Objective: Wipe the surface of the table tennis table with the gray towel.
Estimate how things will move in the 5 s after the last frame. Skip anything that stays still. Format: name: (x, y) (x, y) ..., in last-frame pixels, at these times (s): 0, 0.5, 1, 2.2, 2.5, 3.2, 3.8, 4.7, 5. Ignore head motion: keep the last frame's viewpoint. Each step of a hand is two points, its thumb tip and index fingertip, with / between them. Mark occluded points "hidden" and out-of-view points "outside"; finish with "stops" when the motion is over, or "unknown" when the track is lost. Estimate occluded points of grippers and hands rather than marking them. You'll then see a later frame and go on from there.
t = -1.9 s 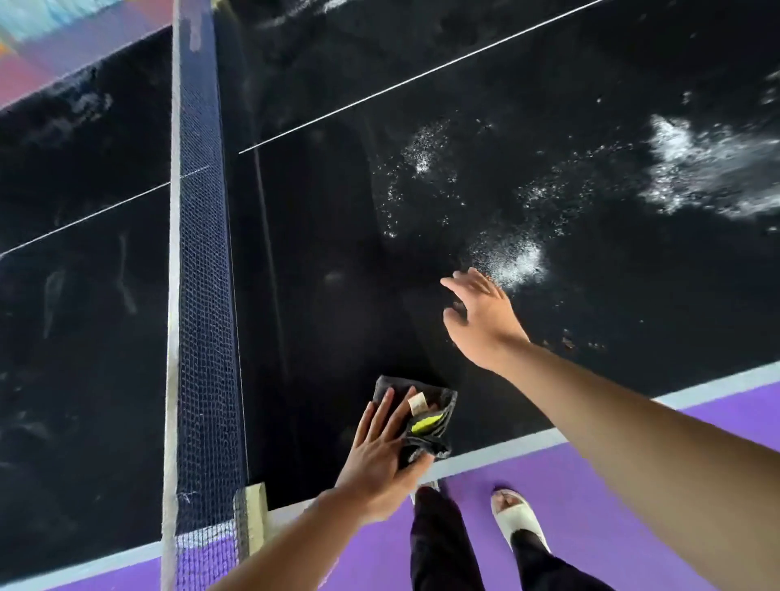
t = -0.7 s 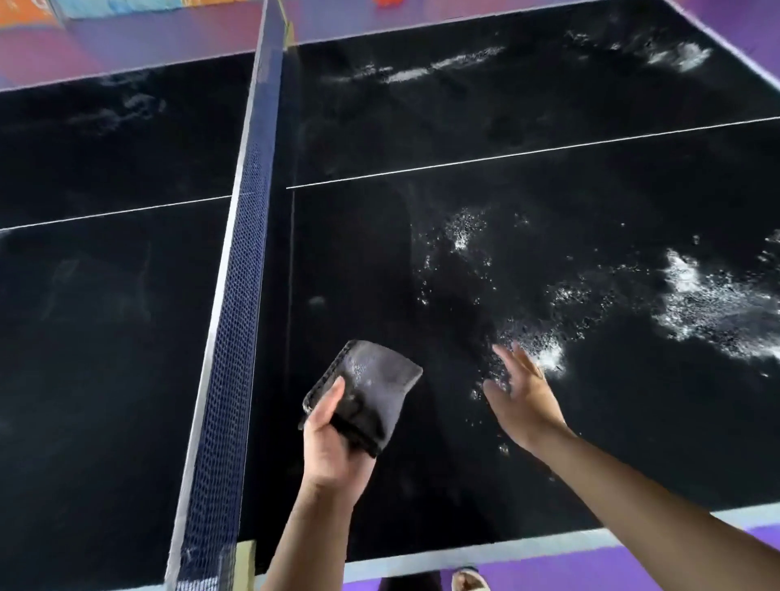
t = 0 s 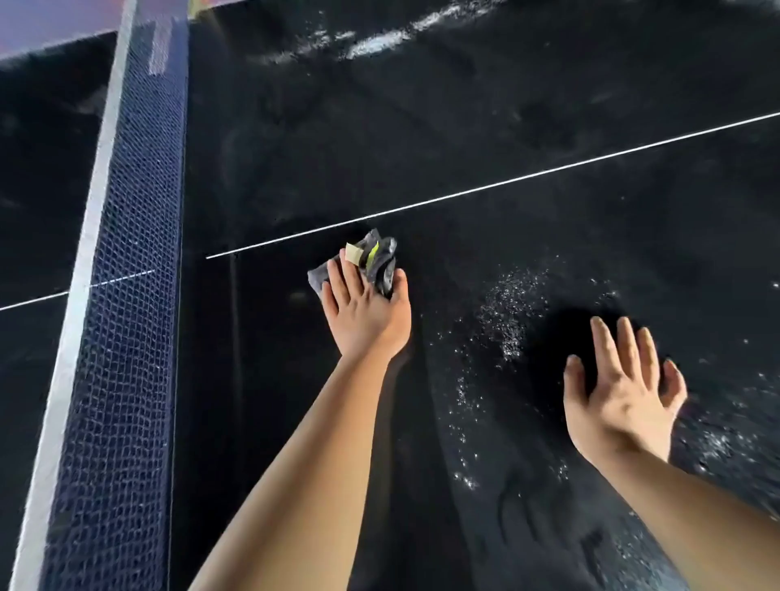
gray towel: (358, 264) (444, 324) (454, 356) outside outside outside hidden outside (701, 273)
left hand: (394, 273)/(353, 252) (462, 368)/(471, 313) (441, 327)/(460, 328) outside outside outside unknown
right hand: (577, 362)/(599, 326) (577, 358)/(601, 323) (580, 361)/(604, 325) (578, 362)/(597, 324) (608, 437)/(592, 385) outside unknown

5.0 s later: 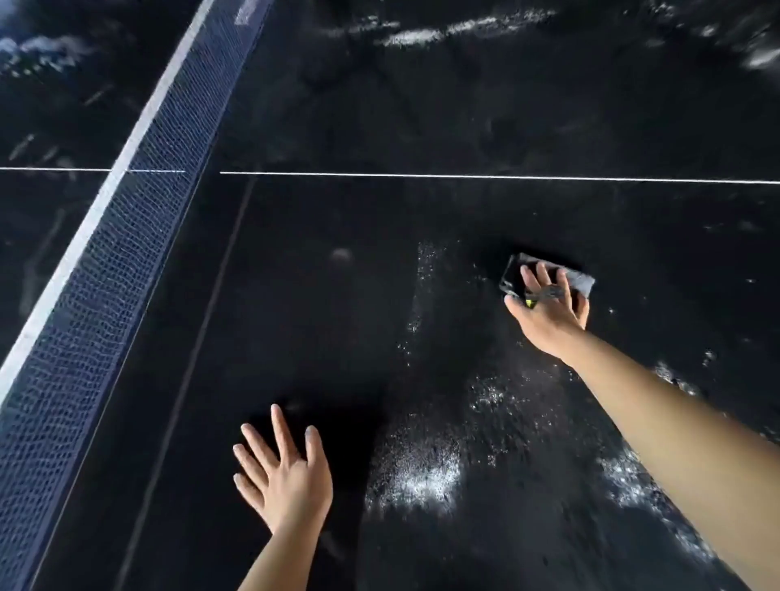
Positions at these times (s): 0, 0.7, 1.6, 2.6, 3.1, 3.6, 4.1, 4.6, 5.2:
gray towel: (547, 280) (408, 215) (486, 196) (393, 497) outside (439, 427) outside (421, 546) (424, 370)
right hand: (511, 296)/(529, 268) (393, 239)/(390, 214) (477, 213)/(476, 193) (373, 549)/(367, 496) outside (412, 449)/(422, 415) outside (395, 580)/(394, 544) (413, 371)/(408, 358)

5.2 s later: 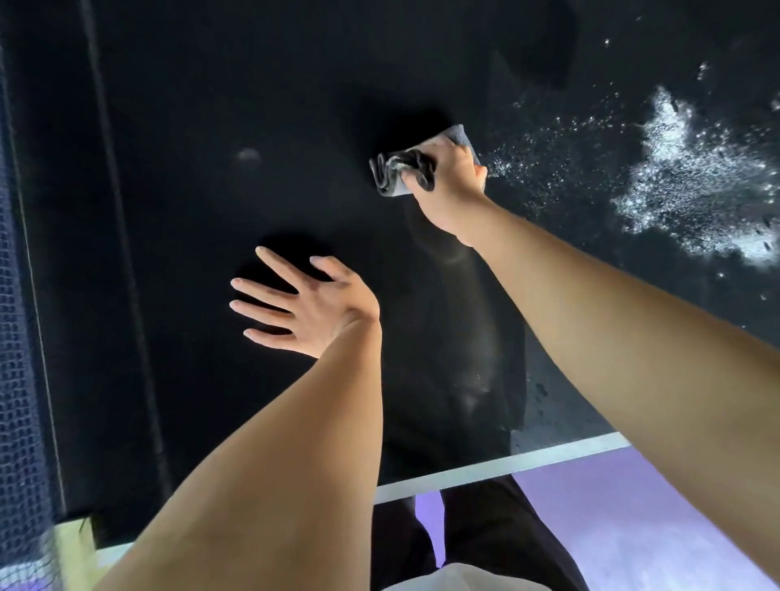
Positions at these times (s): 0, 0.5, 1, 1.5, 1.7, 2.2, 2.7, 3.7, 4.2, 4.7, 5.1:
gray towel: (420, 162) (482, 436) (558, 525) (687, 300) (740, 97) outside (488, 85) (741, 569) hidden outside (710, 6)
left hand: (310, 266)/(258, 260) (313, 267)/(262, 260) (438, 400)/(446, 351) (466, 306)/(432, 256) (483, 254)/(430, 220) (490, 247)/(421, 210) (484, 264)/(424, 205) (503, 509)/(470, 454) (511, 476)/(471, 427) (539, 363)/(494, 326) (544, 225)/(480, 193)
right hand: (409, 165)/(398, 156) (463, 458)/(458, 455) (564, 501)/(560, 512) (710, 279)/(693, 271) (756, 77)/(733, 86) outside (481, 131)/(453, 88) outside/(716, 527) unknown

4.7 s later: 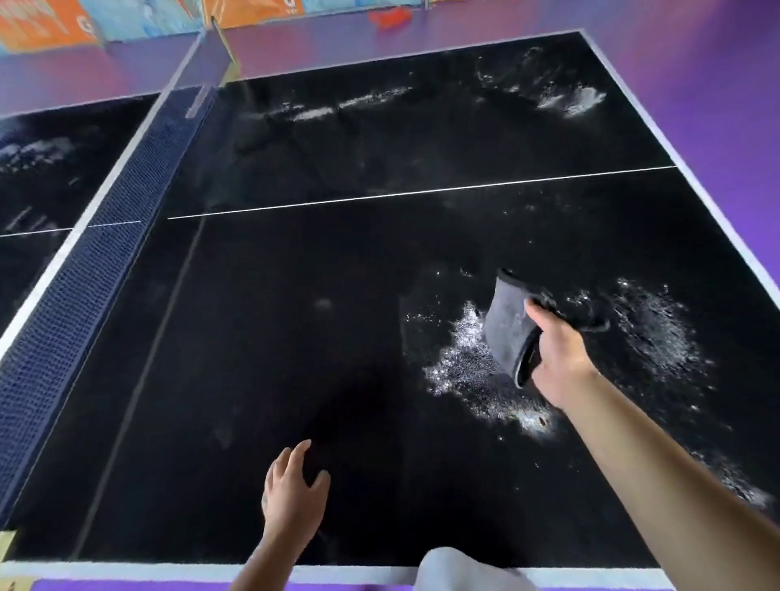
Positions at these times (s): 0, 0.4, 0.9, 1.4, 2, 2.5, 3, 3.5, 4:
gray towel: (514, 327) (501, 258) (438, 185) (418, 241) (437, 335) (437, 209) (420, 303) (398, 521) outside
left hand: (324, 473)/(306, 439) (357, 375)/(326, 350) (390, 351)/(321, 343) (393, 354)/(328, 341) (388, 360)/(324, 346) (388, 358)/(323, 345) (388, 357)/(324, 347) (378, 369)/(328, 349) (397, 518)/(387, 467)
right hand: (520, 301)/(514, 299) (470, 269)/(487, 247) (414, 197)/(428, 183) (400, 262)/(399, 237) (433, 312)/(433, 325) (416, 226)/(421, 207) (405, 330)/(403, 300) (365, 556)/(377, 503) outside

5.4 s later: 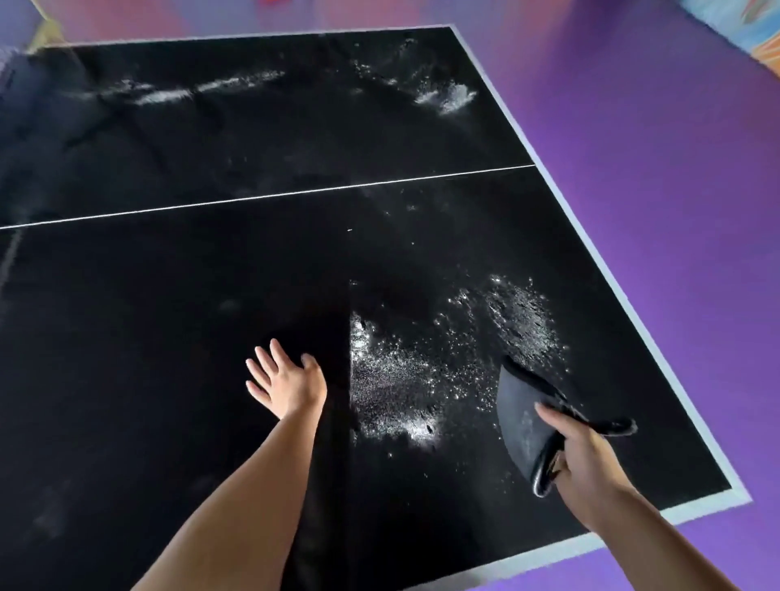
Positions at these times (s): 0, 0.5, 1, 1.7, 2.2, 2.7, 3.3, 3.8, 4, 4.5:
gray towel: (536, 424) (419, 200) (351, 204) (386, 434) (407, 297) (355, 391) (361, 314) (385, 414) (376, 359) (348, 399)
right hand: (533, 407)/(523, 408) (405, 215)/(406, 202) (337, 221)/(328, 205) (381, 470)/(356, 451) (405, 299)/(403, 303) (351, 416)/(342, 396) (368, 305)/(364, 314) (396, 449)/(366, 412) (381, 381)/(359, 353) (339, 403)/(345, 401)

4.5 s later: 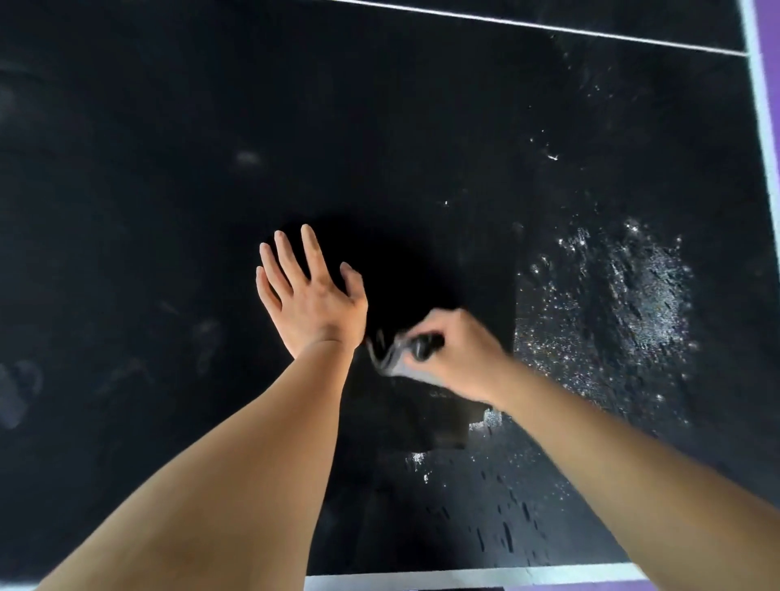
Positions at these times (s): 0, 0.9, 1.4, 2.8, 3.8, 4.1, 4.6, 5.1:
gray towel: (406, 357) (513, 114) (485, 139) (400, 445) outside outside hidden outside
left hand: (341, 266)/(299, 232) (338, 265)/(296, 231) (338, 267)/(297, 233) (340, 268)/(300, 232) outside outside unknown
right hand: (394, 362)/(399, 355) (526, 94)/(526, 77) (512, 165)/(521, 101) (393, 475)/(384, 425) outside outside unknown

